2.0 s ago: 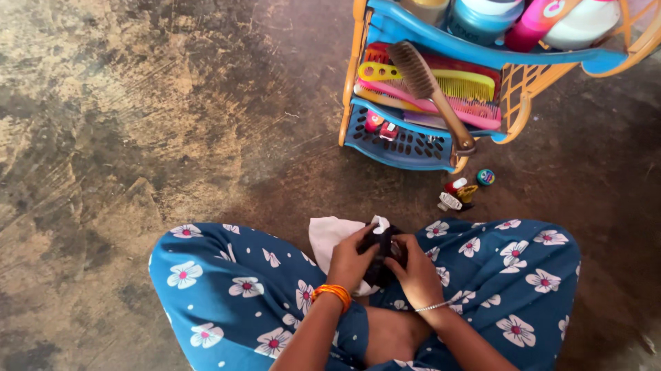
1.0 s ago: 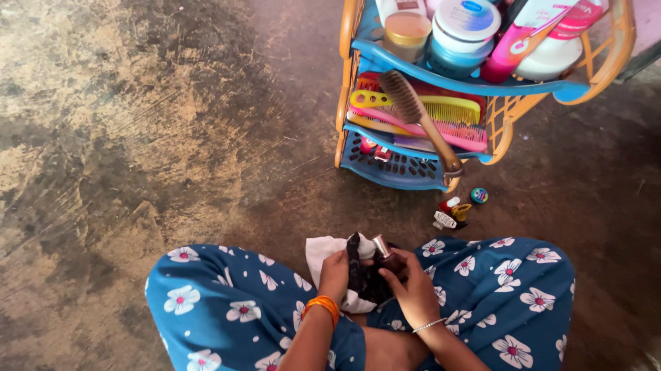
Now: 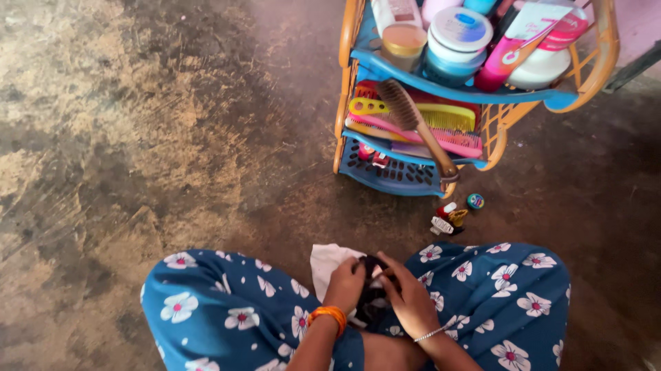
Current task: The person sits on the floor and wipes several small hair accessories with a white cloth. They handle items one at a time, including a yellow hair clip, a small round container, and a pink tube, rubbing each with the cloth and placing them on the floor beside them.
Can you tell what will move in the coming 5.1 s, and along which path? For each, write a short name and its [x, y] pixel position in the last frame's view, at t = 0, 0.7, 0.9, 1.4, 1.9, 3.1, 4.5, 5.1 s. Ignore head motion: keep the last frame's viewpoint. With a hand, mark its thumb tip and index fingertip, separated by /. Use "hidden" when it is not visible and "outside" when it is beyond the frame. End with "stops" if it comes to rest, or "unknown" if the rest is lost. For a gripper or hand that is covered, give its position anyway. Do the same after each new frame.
dark nail polish bottle with rose-gold cap: [382, 275] [381, 284] [381, 281] [394, 264] [389, 269] [395, 267] [386, 277] [382, 276]
left hand: [361, 264]/[360, 265] [362, 263]/[360, 266] [356, 257]/[354, 261] [350, 262]/[359, 252] [360, 269]/[370, 257] [376, 277]/[378, 263] [360, 261]/[358, 264] [353, 256]/[355, 263]
right hand: [382, 280]/[381, 255] [380, 278]/[384, 287] [374, 290]/[377, 276] [390, 271]/[390, 264] [391, 274]/[387, 263] [395, 270]/[391, 262] [380, 282]/[382, 276] [380, 282]/[375, 268]

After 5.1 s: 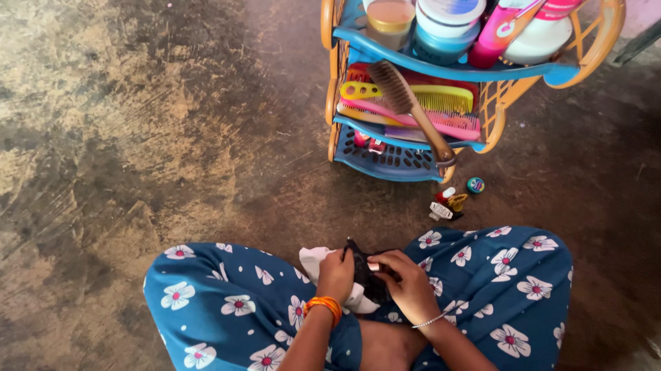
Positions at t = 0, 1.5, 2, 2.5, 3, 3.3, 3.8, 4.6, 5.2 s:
black and white cloth: [351, 274] [347, 271] [352, 277] [342, 266] [351, 279] [344, 273] [350, 275] [365, 280] [364, 279]
dark nail polish bottle with rose-gold cap: [379, 267] [389, 260] [386, 266] [383, 268] [381, 271] [381, 275] [380, 281] [492, 206] [424, 215]
left hand: [350, 248]/[352, 254] [360, 270]/[365, 266] [358, 267]/[365, 258] [378, 274]/[379, 257] [364, 259]/[365, 253] [378, 273]/[374, 259] [368, 270]/[366, 261] [361, 258]/[356, 253] [359, 257]/[354, 254]
right hand: [377, 273]/[372, 259] [386, 264]/[383, 258] [378, 273]/[380, 259] [384, 279]/[380, 257] [378, 282]/[377, 268] [381, 282]/[379, 267] [375, 292]/[375, 275] [486, 212]/[488, 202] [422, 219]/[421, 208]

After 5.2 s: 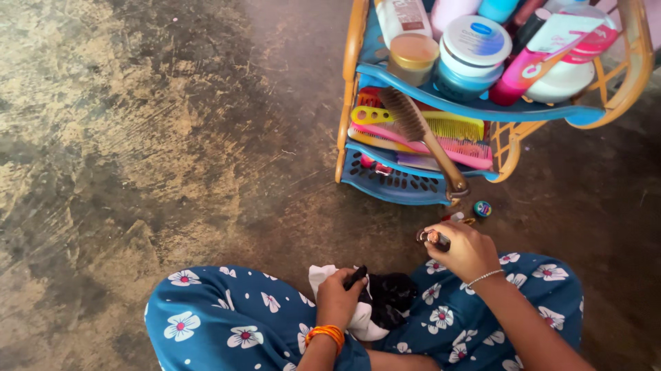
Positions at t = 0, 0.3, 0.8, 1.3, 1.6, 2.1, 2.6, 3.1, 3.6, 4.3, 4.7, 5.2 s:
black and white cloth: [368, 301] [365, 300] [366, 297] [364, 297] [363, 296] [363, 296] [366, 295] [363, 298] [363, 304] [361, 301] [350, 289] [355, 286]
dark nail polish bottle with rose-gold cap: [430, 237] [425, 223] [421, 220] hidden hidden hidden hidden [427, 221] stops
small pink tube: [367, 162] [367, 162] [367, 162] [367, 162] [367, 162] [368, 170] [365, 186] [377, 260] [371, 282] [381, 280] [397, 279] [400, 281]
left hand: [364, 278]/[358, 274] [363, 279]/[358, 274] [361, 273]/[354, 270] [360, 270]/[352, 270] [360, 267]/[355, 270] [359, 266]/[355, 270] [360, 266]/[354, 269] [353, 262]/[351, 266] [360, 279]/[365, 277] [341, 265]/[335, 263] [386, 298]/[390, 286] [399, 315]/[393, 278]
right hand: [428, 242]/[428, 231] [423, 228]/[424, 221] [418, 226]/[422, 200] [388, 182]/[402, 163] [382, 179]/[393, 164] [374, 173]/[367, 166] [371, 196]/[365, 185] [388, 268]/[385, 255] [388, 324]/[374, 304] [391, 290]/[397, 282] [400, 282]/[392, 276] [402, 282]/[393, 273]

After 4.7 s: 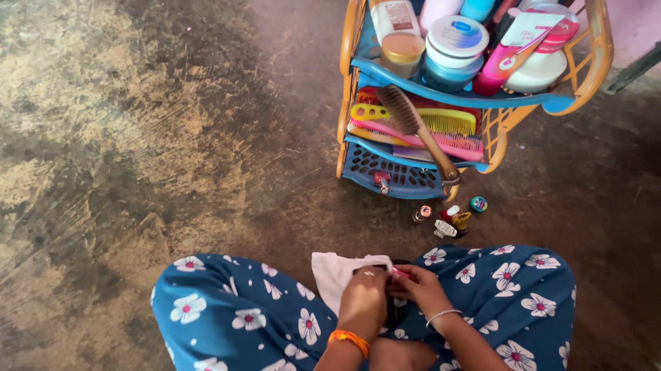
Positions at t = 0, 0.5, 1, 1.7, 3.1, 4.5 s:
black and white cloth: [349, 280] [355, 278] [356, 279] [356, 275] [356, 255] [359, 269]
small pink tube: [397, 273] [400, 276] [404, 276] [400, 272] [400, 257] [393, 260]
left hand: [384, 288]/[388, 278] [397, 305]/[391, 270] [399, 308]/[398, 262] [404, 302]/[394, 262] [372, 281]/[373, 248] [348, 260]/[342, 253]
right hand: [399, 276]/[392, 271] [402, 277]/[394, 269] [402, 276]/[394, 271] [399, 275]/[391, 269] [412, 270]/[407, 254] [406, 268]/[401, 256]

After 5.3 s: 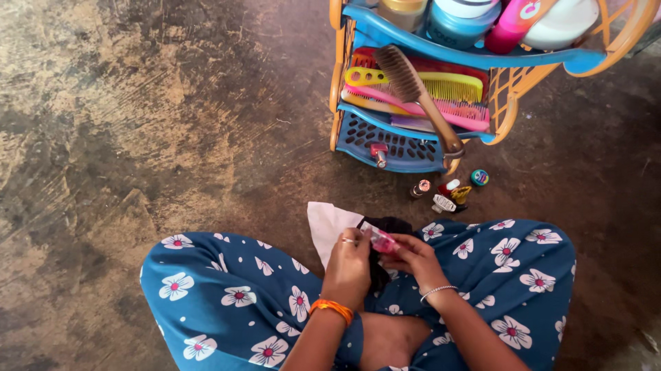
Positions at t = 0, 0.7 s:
left hand: [364, 252]/[369, 227] [380, 261]/[380, 242]

